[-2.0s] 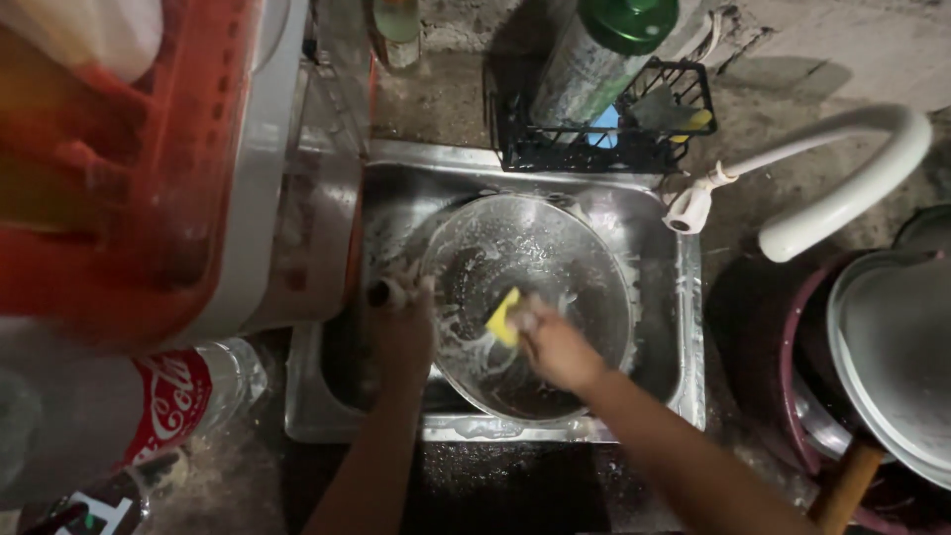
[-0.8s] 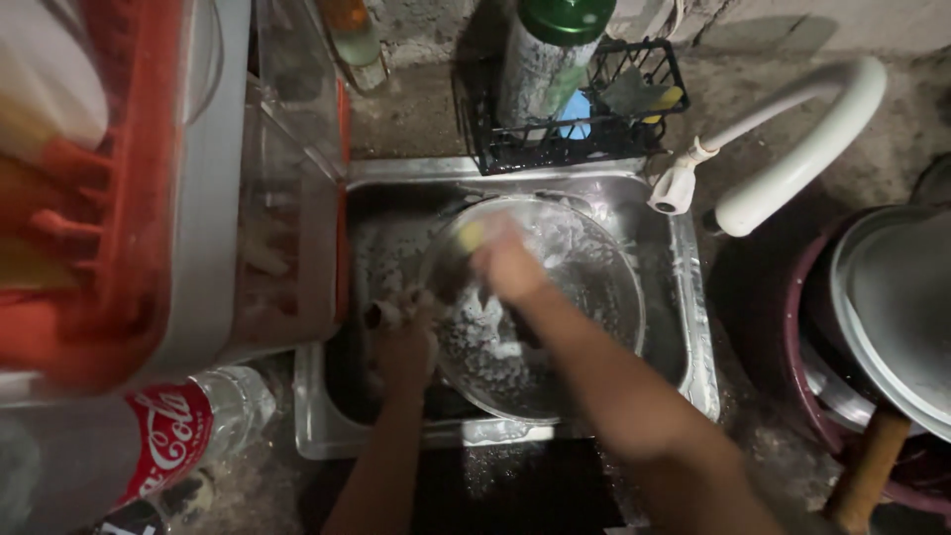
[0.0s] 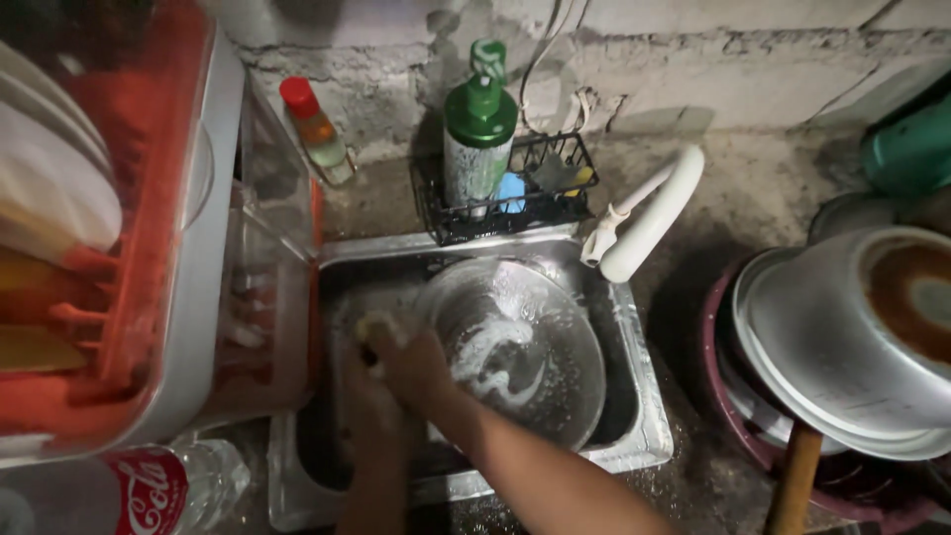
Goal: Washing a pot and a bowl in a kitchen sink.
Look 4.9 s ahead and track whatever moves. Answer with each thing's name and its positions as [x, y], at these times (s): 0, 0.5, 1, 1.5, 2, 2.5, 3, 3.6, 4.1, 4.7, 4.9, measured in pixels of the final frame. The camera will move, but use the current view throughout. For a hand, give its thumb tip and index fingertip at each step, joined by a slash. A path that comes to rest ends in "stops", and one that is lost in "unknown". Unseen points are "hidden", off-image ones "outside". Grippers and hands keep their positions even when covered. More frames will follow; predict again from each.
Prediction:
round metal pan with short handle: [505, 357] [501, 384] [498, 396] [487, 410] [473, 402] [482, 397] [506, 406] [509, 412] [515, 403] [502, 390] [496, 387]
yellow scouring sponge: [374, 331] [375, 347] [358, 388] [406, 447] [462, 455] [422, 410] [537, 415] [462, 384] [446, 381] [534, 395] [535, 401]
left hand: [231, 445]/[250, 364] [329, 453]/[307, 408] [360, 393]/[337, 363] [341, 395]/[340, 376] [376, 425]/[373, 428] [361, 446]/[361, 442] [398, 399]/[402, 390] [414, 405]/[419, 392] [416, 393]/[412, 391] [409, 376]/[402, 396] [405, 374]/[397, 391]
right hand: [362, 345]/[360, 329] [338, 369]/[349, 373] [345, 408]/[335, 388] [416, 490]/[406, 464] [469, 500]/[475, 457] [424, 458]/[404, 419] [490, 462]/[521, 408] [444, 430]/[469, 399] [433, 437]/[438, 402] [486, 452]/[523, 419] [490, 448]/[531, 391]

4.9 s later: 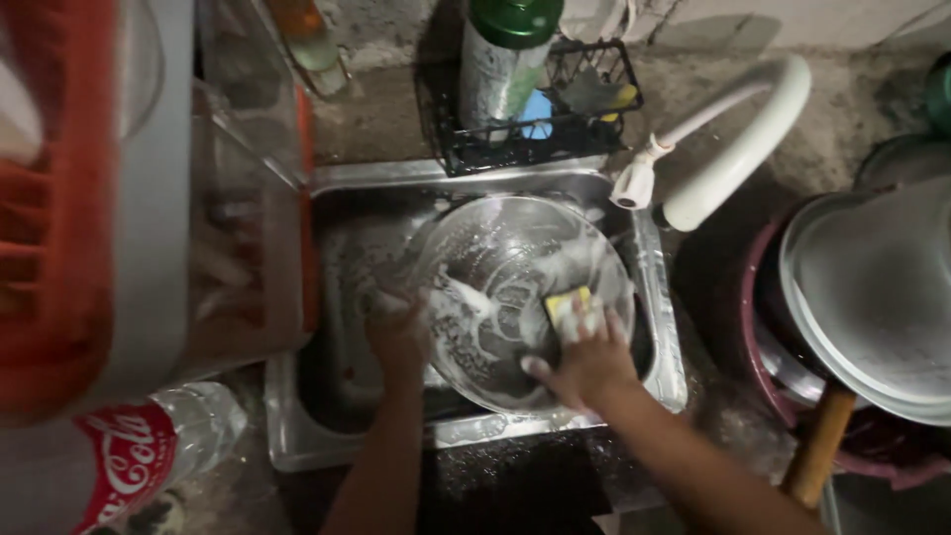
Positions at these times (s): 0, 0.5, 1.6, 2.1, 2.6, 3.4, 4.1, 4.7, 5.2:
round metal pan with short handle: [523, 303] [566, 307] [516, 283] [553, 291] [552, 293] [570, 286] [565, 287] [565, 285] [557, 280]
yellow scouring sponge: [571, 312] [463, 269] [572, 277] [468, 297] [498, 371] [486, 351] [482, 349] [471, 311] [487, 353]
left hand: [425, 296]/[418, 315] [437, 307]/[428, 318] [440, 287]/[423, 280] [443, 285]/[422, 270] [449, 288]/[439, 302] [429, 261]/[441, 288] [425, 253]/[441, 271] [433, 265]/[431, 262] [425, 253]/[438, 281]
right hand: [529, 361]/[564, 304] [482, 296]/[460, 272] [598, 300]/[589, 301] [495, 299]/[483, 292] [502, 351]/[483, 339] [484, 328]/[462, 301] [477, 322]/[460, 290] [474, 299]/[465, 281] [486, 337]/[466, 317]

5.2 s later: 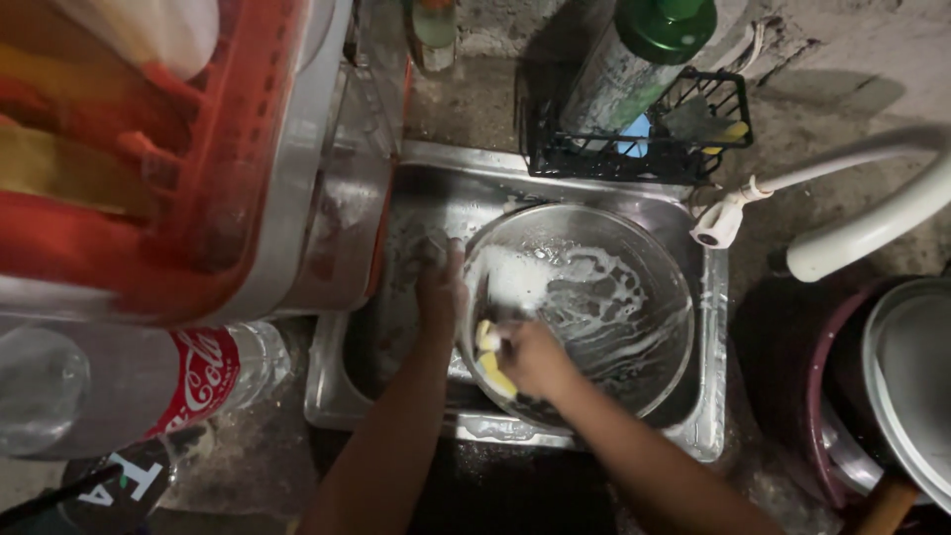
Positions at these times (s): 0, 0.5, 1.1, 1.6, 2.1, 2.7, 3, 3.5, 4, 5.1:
yellow scouring sponge: [495, 361] [483, 329] [483, 328] [482, 356] [488, 348] [488, 303] [483, 294] [486, 295] [480, 334] [488, 294]
left hand: [461, 249]/[463, 281] [470, 263]/[467, 274] [477, 272]/[463, 264] [470, 275]/[459, 275] [473, 279]/[458, 268] [471, 277]/[457, 281] [473, 276]/[458, 279] stops
right hand: [498, 345]/[485, 320] [492, 318]/[493, 312] [493, 345]/[478, 325] [514, 362]/[489, 341] [500, 356]/[480, 333] [500, 320]/[493, 306] [495, 314]/[489, 288] [496, 318]/[490, 292] [497, 347]/[480, 319] [490, 323]/[493, 312]

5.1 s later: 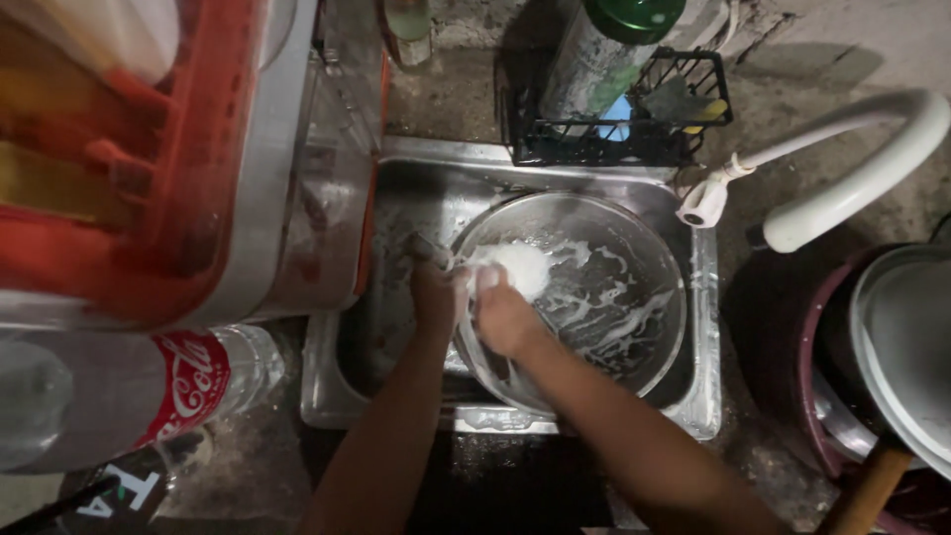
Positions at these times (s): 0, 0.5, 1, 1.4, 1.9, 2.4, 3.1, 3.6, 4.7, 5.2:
round metal pan with short handle: [568, 303] [564, 300] [568, 303] [573, 304] [567, 308] [564, 307] [565, 308] [566, 321] stops
yellow scouring sponge: [478, 285] [487, 330] [486, 364] [482, 364] [471, 328] [466, 288] [498, 374] [467, 346] [523, 398] [520, 382]
right hand: [486, 314]/[487, 302] [495, 361]/[479, 318] [506, 379]/[478, 345] [492, 359]/[482, 327] [481, 354]/[470, 310] [468, 318]/[463, 293] [522, 393]/[497, 369] [490, 388]/[496, 388] [544, 403]/[514, 382] [533, 398]/[505, 370]

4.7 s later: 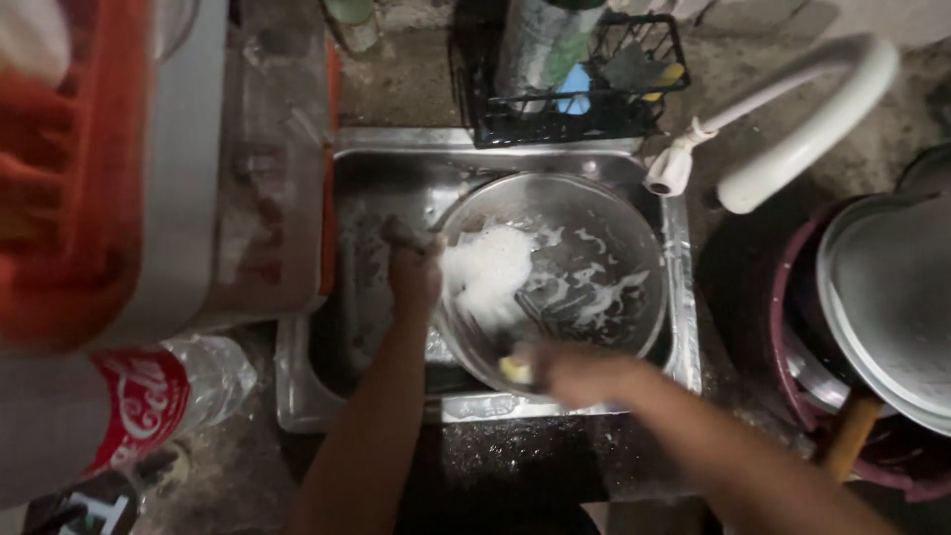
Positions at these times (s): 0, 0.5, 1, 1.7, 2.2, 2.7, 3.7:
round metal pan with short handle: [550, 285] [554, 280] [559, 280] [563, 285] [544, 286] [553, 304] [529, 302]
yellow scouring sponge: [517, 366] [513, 350] [494, 339] [473, 243] [543, 217] [463, 330] [535, 377]
left hand: [443, 238]/[438, 247] [453, 255]/[438, 251] [457, 257]/[433, 245] [456, 259]/[439, 257] [445, 262]/[428, 256] [450, 268]/[439, 275] [435, 273]/[427, 272]
right hand: [539, 367]/[506, 351] [527, 364]/[496, 340] [504, 352]/[491, 332] [487, 273]/[484, 241] [535, 237]/[532, 217] [464, 351]/[459, 331] [558, 399]/[558, 365]

